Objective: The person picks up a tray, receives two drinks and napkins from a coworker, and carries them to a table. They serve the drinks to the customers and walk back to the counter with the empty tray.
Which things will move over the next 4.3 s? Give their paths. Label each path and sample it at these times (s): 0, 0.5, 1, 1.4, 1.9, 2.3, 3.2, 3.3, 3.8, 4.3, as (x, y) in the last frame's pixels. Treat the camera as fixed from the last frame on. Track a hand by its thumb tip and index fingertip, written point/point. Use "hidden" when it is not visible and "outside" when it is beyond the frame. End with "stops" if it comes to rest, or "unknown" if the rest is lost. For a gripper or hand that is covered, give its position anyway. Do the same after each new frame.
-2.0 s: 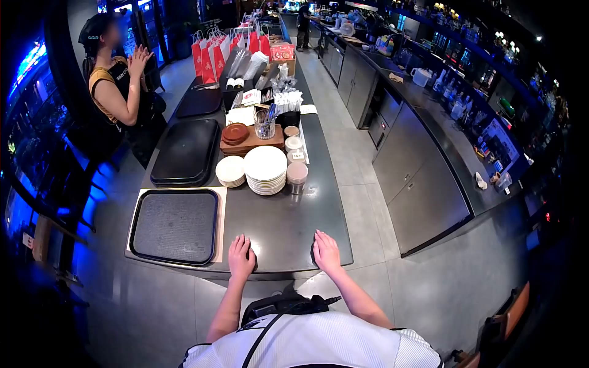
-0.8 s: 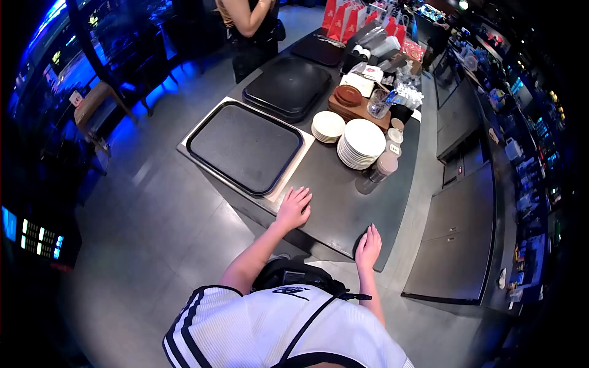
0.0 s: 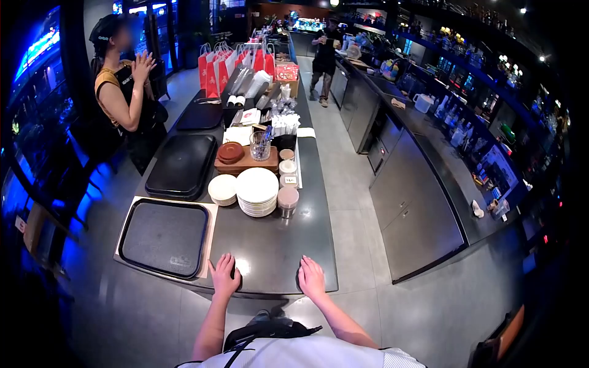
left hand: (237, 269)/(233, 258) (221, 271)/(220, 262) (123, 238)/(116, 232) (120, 241)/(122, 235) (124, 237)/(124, 231) (129, 233)/(127, 234) stops
right hand: (301, 269)/(303, 261) (306, 267)/(308, 260) (278, 314)/(281, 312) (246, 303)/(248, 301) (194, 295)/(194, 294) (168, 308)/(169, 307) (161, 299)/(162, 298) (161, 296)/(161, 295) (162, 292)/(162, 291) (162, 286)/(164, 284)

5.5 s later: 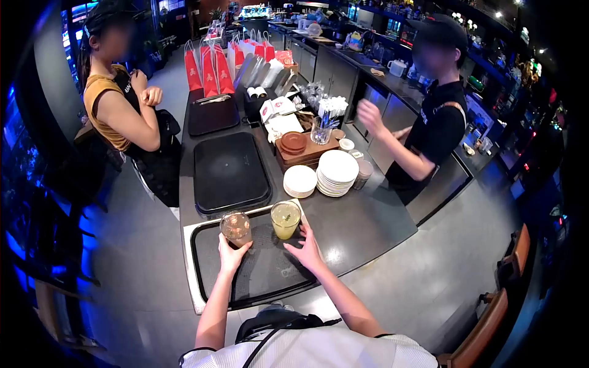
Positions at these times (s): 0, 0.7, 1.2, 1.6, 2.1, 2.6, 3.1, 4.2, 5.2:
cup of orange fruit drink: (237, 230) (232, 230) (229, 230) (223, 233) (208, 237) (210, 238) (216, 244) stops
cup of yellow drink: (285, 220) (277, 215) (275, 218) (274, 217) (236, 226) (238, 227) (247, 233) (249, 238) (249, 238)
paper napkins: hidden hidden (370, 193) (370, 193) (370, 193) (370, 193) (370, 193) (370, 193) (288, 224)
paper-wrapped straws: hidden hidden hidden hidden hidden (317, 102) (317, 102) (317, 102) (274, 230)
left hand: (249, 243)/(230, 231) (248, 243)/(232, 230) (244, 242)/(225, 227) (238, 244)/(219, 230) (226, 249)/(209, 237) (227, 249)/(209, 237) (232, 255)/(216, 245) (233, 258)/(220, 247) (192, 270)/(173, 262)
right hand: (286, 244)/(303, 225) (279, 236)/(290, 217) (278, 236)/(289, 216) (270, 238)/(280, 219) (240, 243)/(248, 223) (242, 245)/(250, 225) (247, 252)/(257, 231) (245, 256)/(258, 237) (278, 238)/(287, 221)

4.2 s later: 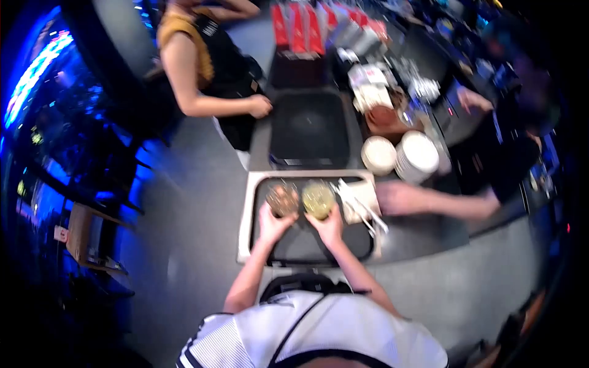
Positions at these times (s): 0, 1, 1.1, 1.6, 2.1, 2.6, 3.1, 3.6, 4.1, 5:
paper-wrapped straws: (361, 206) (347, 198) (347, 198) (359, 208) (361, 209) (357, 209) (355, 205) (358, 209) stops
left hand: (295, 216)/(285, 201) (249, 218)/(231, 206) (247, 217)/(231, 207) (244, 219)/(232, 209) (245, 221)/(235, 213) (244, 220)/(237, 213) (252, 218)/(246, 211) (252, 219)/(248, 214) (252, 201)/(244, 206) (257, 203)/(250, 207)
right hand: (307, 217)/(325, 201) (344, 207)/(357, 192) (344, 206)/(356, 193) (345, 207)/(353, 202) (345, 206)/(350, 205) (346, 207)/(354, 197) (355, 213)/(358, 203) (359, 209)/(364, 201) (377, 201)/(382, 206) (367, 204)/(373, 197)

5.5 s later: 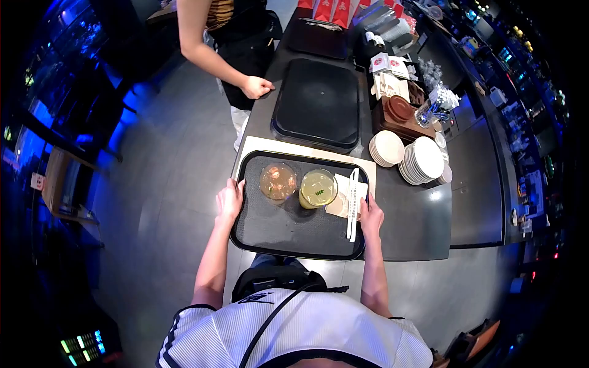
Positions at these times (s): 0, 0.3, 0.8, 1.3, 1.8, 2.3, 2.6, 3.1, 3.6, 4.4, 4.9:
black textured serving tray: (300, 205) (283, 211) (197, 207) (139, 170) (129, 104) (151, 51) (172, 30) (205, 2) outside outside outside
cup of orange fruit drink: (278, 183) (252, 192) (159, 192) (114, 153) (111, 94) (139, 41) (162, 20) outside outside outside outside
cup of yellow drink: (318, 189) (294, 193) (188, 187) (128, 144) (123, 82) (151, 33) (174, 15) outside outside outside outside
paper napkins: (347, 197) (332, 196) (237, 184) (166, 146) (150, 82) (170, 38) (190, 20) outside outside outside outside
paper-wrapped straws: (353, 204) (340, 203) (246, 190) (170, 150) (152, 83) (172, 39) (192, 21) outside outside outside outside
left hand: (243, 181)/(234, 186) (221, 194)/(213, 200) (145, 200)/(142, 207) (107, 167)/(106, 173) (104, 111)/(102, 118) (130, 53)/(128, 58) (153, 30)/(150, 34) (189, 1)/(186, 4) outside outside outside
right hand: (363, 200)/(370, 194) (351, 198)/(357, 189) (259, 183)/(266, 171) (183, 144)/(189, 136) (161, 78)/(167, 74) (179, 37)/(185, 35) (198, 20)/(203, 19) outside outside outside outside

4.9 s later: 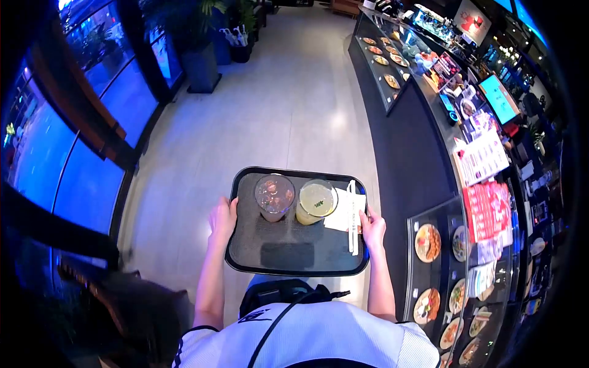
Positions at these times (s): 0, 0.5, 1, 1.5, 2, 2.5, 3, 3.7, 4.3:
black textured serving tray: (298, 222) (311, 84) (314, 38) (316, 16) (317, 6) (323, 1) outside (349, 1) (368, 6)
cup of orange fruit drink: (274, 196) (294, 71) (303, 31) (306, 12) (311, 2) outside outside outside (366, 3)
cup of yellow drink: (317, 201) (320, 74) (320, 34) (319, 14) (320, 4) outside outside (352, 1) (371, 5)
paper napkins: (345, 211) (339, 79) (333, 36) (329, 15) (328, 5) (332, 1) outside (356, 2) (374, 7)
paper-wrapped straws: (352, 217) (344, 82) (337, 37) (331, 15) (330, 6) (334, 1) outside (357, 2) (375, 7)
left hand: (237, 199)/(227, 206) (273, 69)/(267, 74) (288, 30)/(284, 33) (297, 11)/(293, 13) (302, 1)/(300, 2) outside outside outside (362, 1)/(360, 1)
right hand: (361, 212)/(368, 203) (351, 86)/(355, 83) (340, 39)/(343, 39) (335, 17)/(338, 18) (333, 8)/(335, 9) (337, 3)/(338, 3) (344, 2)/(345, 2) (359, 4)/(360, 5) (376, 9)/(378, 10)

